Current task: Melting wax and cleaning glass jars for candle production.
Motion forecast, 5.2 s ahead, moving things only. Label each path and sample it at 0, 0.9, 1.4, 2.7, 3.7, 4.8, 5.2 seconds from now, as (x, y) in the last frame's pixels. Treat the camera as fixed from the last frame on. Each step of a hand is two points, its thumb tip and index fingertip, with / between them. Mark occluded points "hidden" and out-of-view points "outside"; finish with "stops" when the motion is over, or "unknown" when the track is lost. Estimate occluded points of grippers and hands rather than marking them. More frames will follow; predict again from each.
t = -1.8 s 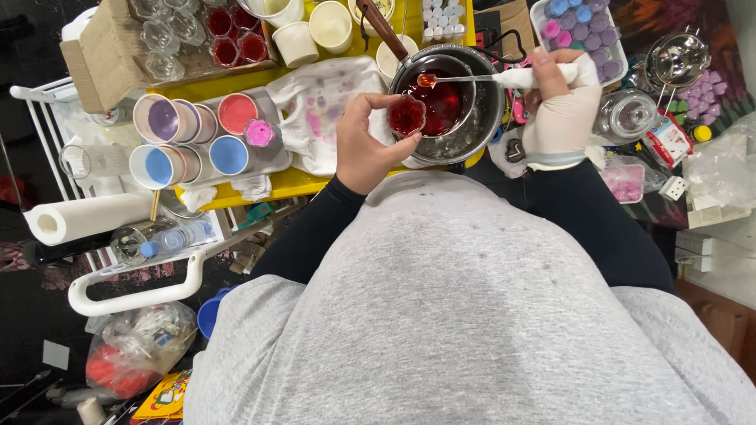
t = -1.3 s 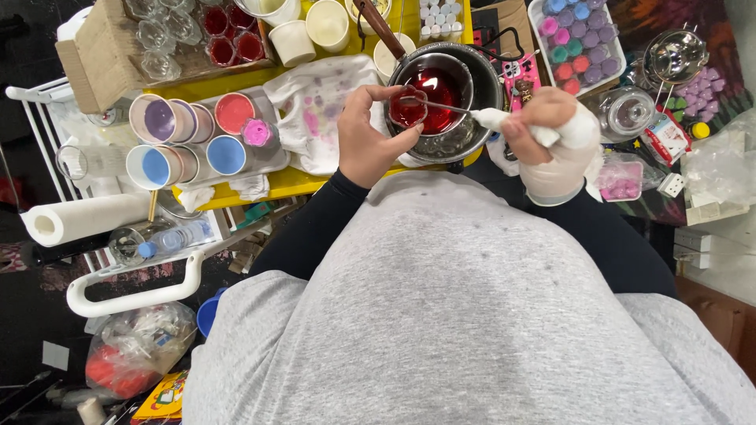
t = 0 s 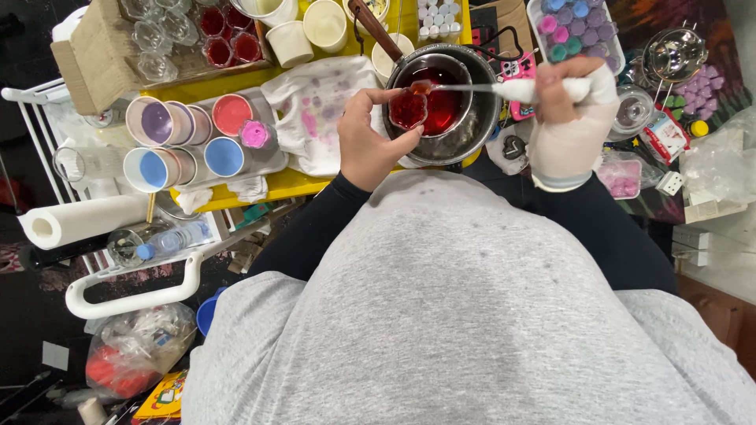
metal spoon with white wrapped handle: (501, 89) (480, 88) (504, 78) (502, 81) (486, 89) (487, 118) (491, 85)
right hand: (549, 73)/(551, 85) (504, 65)/(510, 72) (551, 60)/(556, 68) (541, 59)/(546, 66) (506, 76)/(513, 82) (509, 125)/(528, 129) (516, 79)/(524, 83)

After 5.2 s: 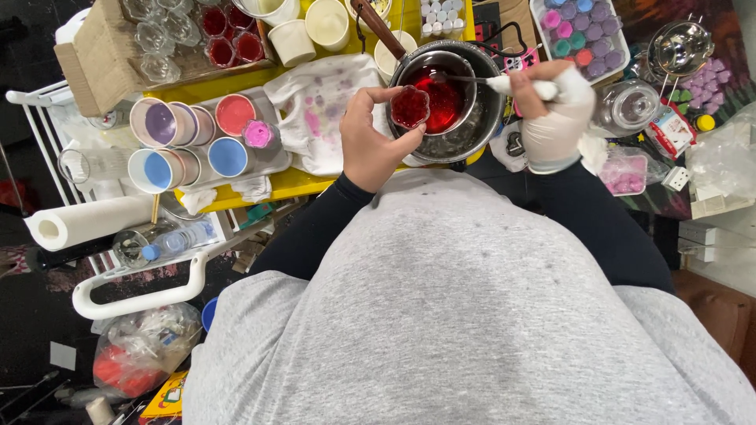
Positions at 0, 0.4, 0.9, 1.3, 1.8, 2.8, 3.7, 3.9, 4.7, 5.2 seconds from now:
metal spoon with white wrapped handle: (491, 81) (485, 88) (498, 92) (508, 98) (482, 92) (503, 98) (494, 86) (505, 81) (487, 86) (488, 91)
right hand: (516, 75)/(524, 79) (521, 63)/(523, 71) (548, 75)/(550, 86) (550, 115)/(555, 112) (504, 72)/(513, 79) (535, 107)/(547, 111) (532, 64)/(537, 72) (556, 60)/(562, 70) (507, 79)/(514, 83) (524, 68)/(527, 75)

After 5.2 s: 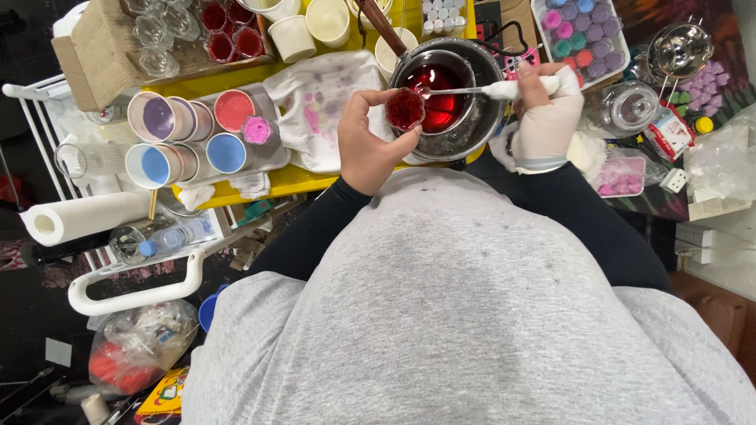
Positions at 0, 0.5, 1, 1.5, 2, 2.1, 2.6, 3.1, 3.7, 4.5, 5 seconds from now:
metal spoon with white wrapped handle: (489, 90) (495, 97) (498, 80) (482, 91) (505, 83) (498, 94) (503, 82) (481, 93) (496, 93) (479, 94) (502, 78)
right hand: (525, 66)/(528, 74) (539, 86)/(543, 94) (524, 74)/(529, 78) (512, 70)/(518, 76) (557, 65)/(562, 72) (545, 76)/(550, 88) (538, 78)/(544, 91) (508, 72)/(513, 75) (540, 74)/(546, 80) (499, 78)/(506, 84) (548, 58)/(552, 66)

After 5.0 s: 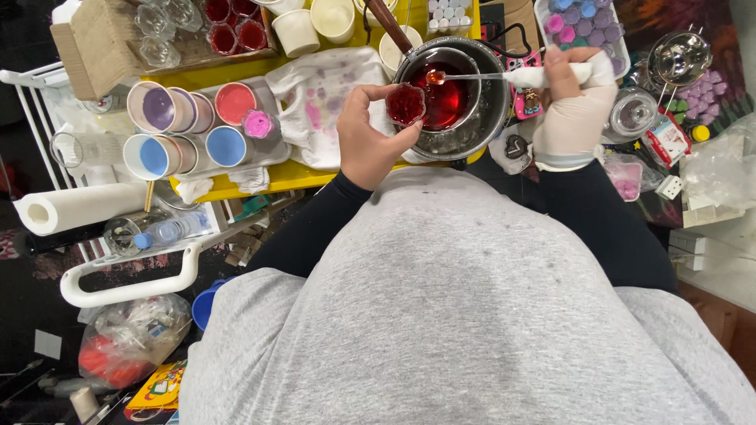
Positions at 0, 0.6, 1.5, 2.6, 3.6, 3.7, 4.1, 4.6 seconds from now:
small scalloped glass jar with red wax: (405, 105) (410, 104) (406, 105) (410, 106) (413, 103) (413, 104) (412, 95) (412, 91)
metal spoon with white wrapped handle: (508, 76) (497, 102) (501, 81) (488, 88) (491, 103) (491, 111) (492, 79) (485, 83)
left hand: (414, 122)/(392, 92) (418, 121)/(395, 91) (414, 123)/(392, 92) (418, 124)/(397, 92) (421, 119)/(399, 90) (421, 121)/(398, 90) (419, 114)/(397, 81) (420, 112)/(396, 74)
right hand: (556, 56)/(559, 64) (527, 106)/(543, 111) (543, 59)/(549, 67) (509, 76)/(518, 83) (525, 103)/(534, 112) (512, 121)/(534, 123) (515, 65)/(523, 70) (511, 61)/(518, 66)

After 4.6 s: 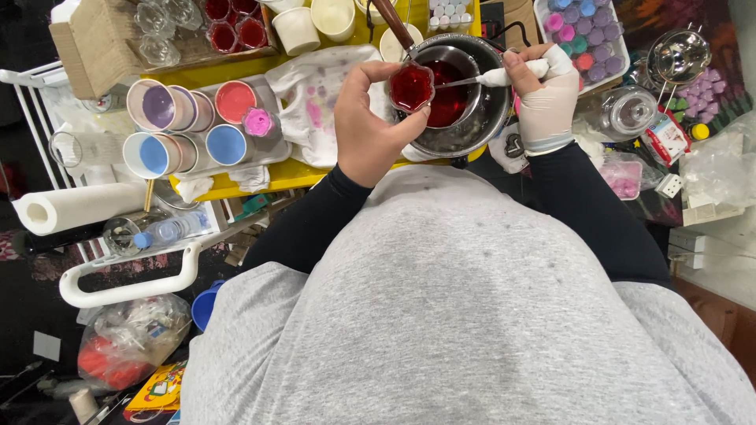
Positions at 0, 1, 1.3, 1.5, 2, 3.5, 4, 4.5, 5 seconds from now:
small scalloped glass jar with red wax: (411, 87) (412, 97) (410, 98) (409, 100) (405, 109) stops
metal spoon with white wrapped handle: (484, 79) (495, 101) (495, 75) (485, 81) (499, 78) (494, 86) (493, 100) (500, 80) (490, 86)
left hand: (420, 109)/(395, 70) (420, 113)/(397, 83) (417, 116)/(396, 85) (417, 119)/(395, 86) (414, 128)/(392, 96) stops
right hand: (511, 57)/(518, 62) (530, 105)/(542, 107) (524, 62)/(532, 67) (507, 63)/(516, 69) (540, 54)/(546, 59) (532, 62)/(537, 66) (539, 90)/(545, 98) (526, 72)/(531, 79) (525, 64)/(532, 69)

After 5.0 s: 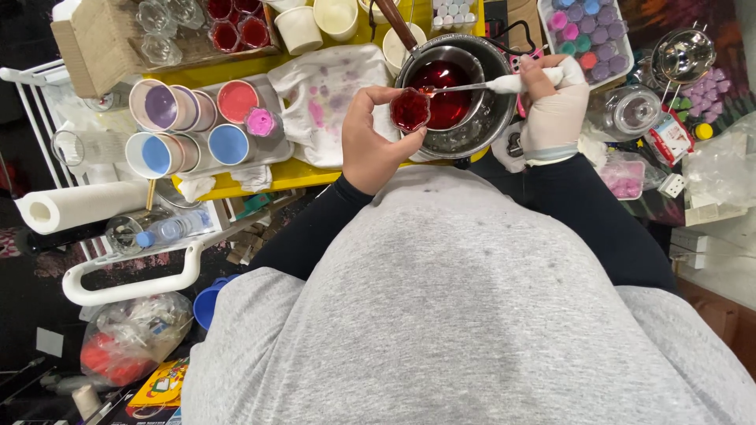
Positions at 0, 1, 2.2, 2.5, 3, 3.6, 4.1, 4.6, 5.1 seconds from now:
small scalloped glass jar with red wax: (410, 110) (414, 103) (414, 102) (415, 102) (413, 102) (412, 101) (411, 101) (410, 101) (422, 94)
metal spoon with white wrapped handle: (491, 85) (516, 96) (495, 109) (508, 92) (512, 94) (521, 76) (522, 56) (506, 73) (540, 59)
left hand: (418, 128)/(395, 96) (424, 120)/(401, 89) (425, 119)/(400, 90) (425, 120)/(401, 90) (424, 120)/(399, 89) (424, 120)/(398, 89) (423, 119)/(398, 90) (421, 119)/(396, 90) (431, 112)/(406, 83)
right hand: (526, 63)/(533, 68) (534, 104)/(545, 104) (491, 123)/(503, 113) (516, 89)/(527, 91) (523, 89)/(531, 90) (540, 58)/(544, 60) (549, 41)/(555, 42) (532, 48)/(535, 50) (586, 32)/(591, 37)

